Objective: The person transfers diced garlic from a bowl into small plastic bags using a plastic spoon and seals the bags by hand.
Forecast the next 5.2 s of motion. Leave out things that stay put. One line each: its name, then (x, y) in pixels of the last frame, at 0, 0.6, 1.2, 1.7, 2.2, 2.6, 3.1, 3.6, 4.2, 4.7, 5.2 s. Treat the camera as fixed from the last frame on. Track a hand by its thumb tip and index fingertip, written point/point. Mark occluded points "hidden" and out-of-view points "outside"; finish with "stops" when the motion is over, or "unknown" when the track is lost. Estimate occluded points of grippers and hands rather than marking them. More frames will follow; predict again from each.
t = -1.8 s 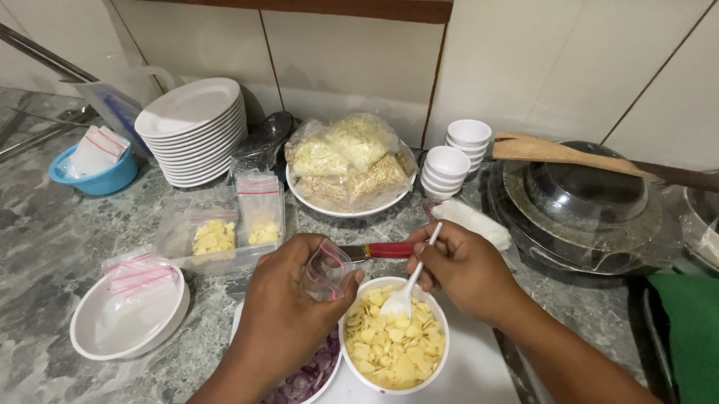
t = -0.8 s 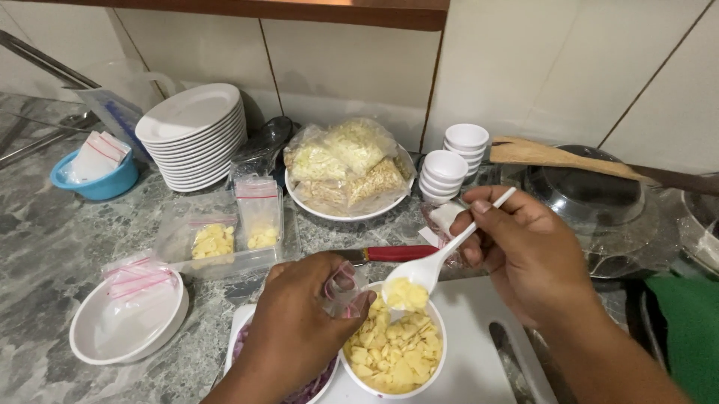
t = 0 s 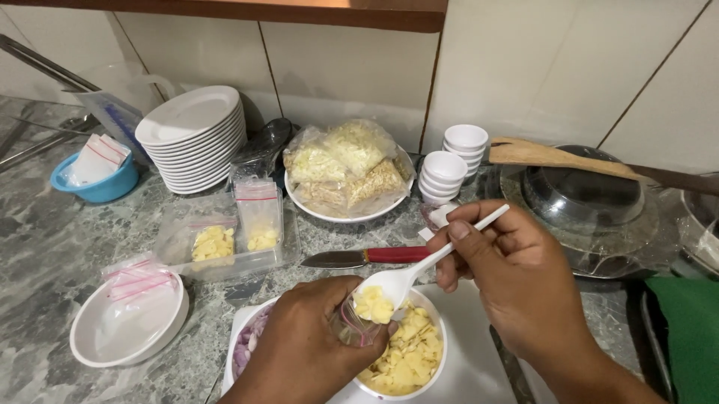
white plastic spoon: (413, 272) (394, 319) (398, 309) (395, 280) (378, 307) (377, 324) (403, 316) (423, 329) (416, 292) (421, 282) (410, 291)
small clear zip bag with pink seal: (355, 322) (357, 324) (355, 323) (324, 276) (327, 279) stops
left hand: (389, 331)/(386, 295) (390, 339)/(380, 315) (387, 330)/(375, 289) (357, 280)/(339, 275) (359, 282)/(341, 274) (359, 282)/(343, 275) stops
right hand: (455, 225)/(450, 224) (408, 322)/(399, 300) (444, 326)/(427, 308) (415, 263)/(403, 261) (397, 285)/(385, 279) (394, 294)/(380, 291) (418, 283)/(401, 275) (432, 288)/(413, 287) (432, 260)/(416, 252) (423, 263)/(411, 250) (408, 256)/(405, 256)

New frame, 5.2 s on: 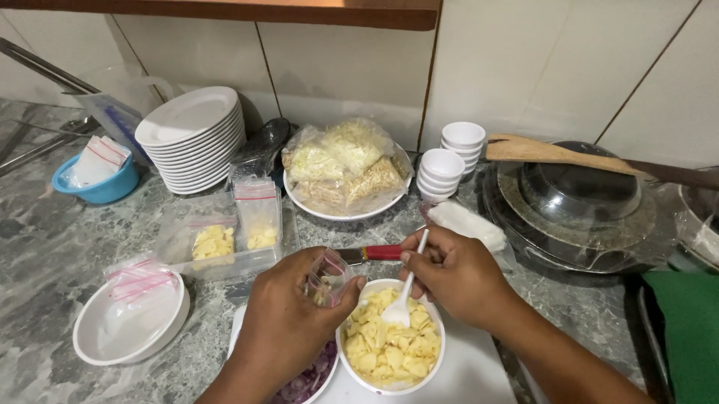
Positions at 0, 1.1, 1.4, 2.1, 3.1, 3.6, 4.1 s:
white plastic spoon: (407, 288) (433, 258) (419, 259) (382, 310) (412, 288) (426, 237) (426, 237)
small clear zip bag with pink seal: (328, 281) (347, 302) (355, 311) (355, 314) (343, 291) (348, 297) (385, 294)
left hand: (357, 283)/(341, 278) (372, 313)/(356, 280) (378, 319)/(365, 280) (379, 323)/(363, 279) (375, 294)/(353, 272) (378, 312)/(355, 268) (388, 321)/(396, 291)
right hand: (405, 253)/(402, 254) (471, 202)/(466, 199) (458, 213)/(454, 213) (402, 331)/(388, 306) (428, 231)/(454, 185) (370, 315)/(362, 308) (416, 260)/(414, 229)

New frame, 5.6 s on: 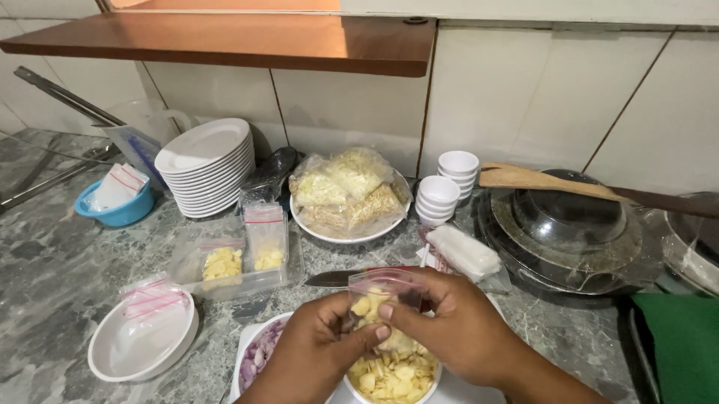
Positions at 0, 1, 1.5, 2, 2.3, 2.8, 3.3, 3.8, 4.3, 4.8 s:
small clear zip bag with pink seal: (382, 306) (376, 292) (372, 295) (372, 301) (373, 303) (381, 301) (385, 308) (395, 318) (393, 325) (391, 325)
left hand: (390, 331)/(398, 312) (392, 336)/(393, 293) (374, 315)/(378, 298) (377, 320)/(379, 293) (379, 325)/(384, 301) (387, 326)/(393, 302) (383, 323)/(383, 324) (389, 328)/(391, 333) (387, 325)/(391, 315) (375, 309)/(386, 301)
right hand: (381, 308)/(364, 282) (387, 318)/(377, 298) (381, 320)/(370, 287) (386, 319)/(373, 299) (381, 322)/(370, 301) (385, 309)/(372, 290) (385, 313)/(379, 299) (385, 295)/(370, 279) (388, 290)/(376, 285) (388, 290)/(391, 298)

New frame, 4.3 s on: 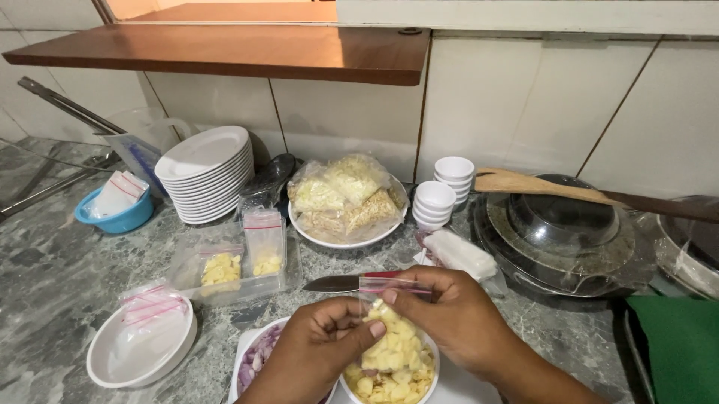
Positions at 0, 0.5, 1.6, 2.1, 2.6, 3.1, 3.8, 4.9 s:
small clear zip bag with pink seal: (390, 329) (388, 329) (376, 324) (379, 322) (379, 313) (374, 299) (371, 293) (369, 301)
left hand: (384, 329)/(387, 319) (371, 313)/(382, 306) (356, 299)/(369, 291) (361, 302)/(363, 309) (375, 318)/(382, 302) (381, 330)/(381, 299) (382, 327)/(376, 296) (391, 339)/(364, 286)
right hand: (384, 295)/(373, 290) (385, 294)/(387, 302) (387, 294)/(382, 303) (390, 291)/(381, 295) (391, 285)/(378, 282) (384, 301)/(377, 299) (381, 310)/(371, 299) (386, 296)/(381, 301)

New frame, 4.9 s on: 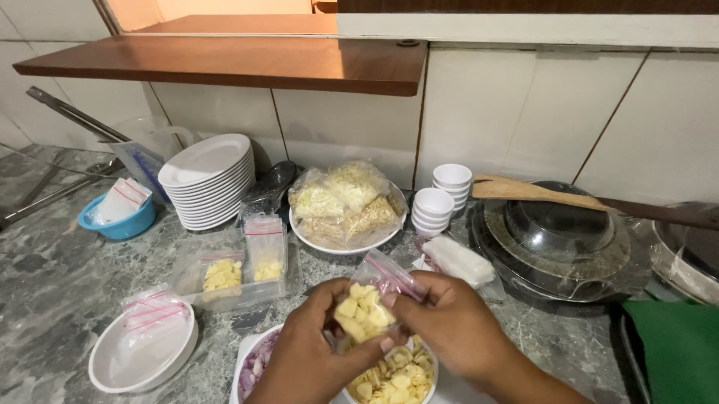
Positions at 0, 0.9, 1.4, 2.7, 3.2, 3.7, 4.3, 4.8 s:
white plastic spoon: (422, 263) (422, 263) (422, 263) (422, 263) (407, 313) (396, 297) (392, 304) (391, 312)
small clear zip bag with pink seal: (370, 305) (355, 322) (358, 330) (348, 313) (343, 310) stops
left hand: (391, 344)/(364, 291) (377, 349)/(356, 279) (394, 361)/(376, 281) (362, 325)/(370, 292) (358, 322)/(359, 280) (358, 329)/(350, 276) (362, 333)/(358, 277) (350, 322)/(354, 275)
right hand: (386, 301)/(381, 306) (376, 321)/(375, 306) (378, 324)/(370, 322) (421, 285)/(414, 258) (403, 279)/(417, 239) (402, 279)/(394, 283) (399, 279)/(395, 282) (395, 281)/(393, 282)

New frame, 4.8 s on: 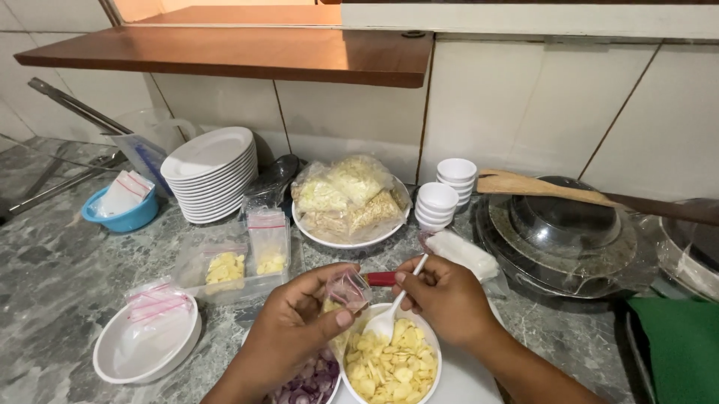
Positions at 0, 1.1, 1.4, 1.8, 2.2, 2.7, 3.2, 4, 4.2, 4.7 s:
white plastic spoon: (394, 305) (438, 269) (427, 269) (402, 301) (399, 310) (410, 303) (416, 291) (410, 300) (412, 297) (442, 270)
small clear zip bag with pink seal: (344, 304) (350, 309) (357, 316) (360, 324) (358, 320) (356, 317) (341, 297) (346, 302) (347, 301) (352, 307)
left hand: (353, 315)/(358, 268) (375, 334)/(365, 271) (385, 348)/(374, 276) (390, 350)/(379, 278) (389, 342)/(378, 276) (386, 337)/(374, 272) (364, 311)/(343, 254) (371, 318)/(354, 261) (371, 318)/(353, 259) (377, 326)/(358, 263)
right hand: (399, 274)/(396, 276) (468, 225)/(462, 221) (459, 230)/(455, 226) (414, 289)/(414, 275) (417, 311)/(413, 298) (430, 304)/(427, 285) (423, 268)/(417, 267) (412, 268)/(407, 267) (420, 259)/(415, 257) (477, 219)/(468, 216)

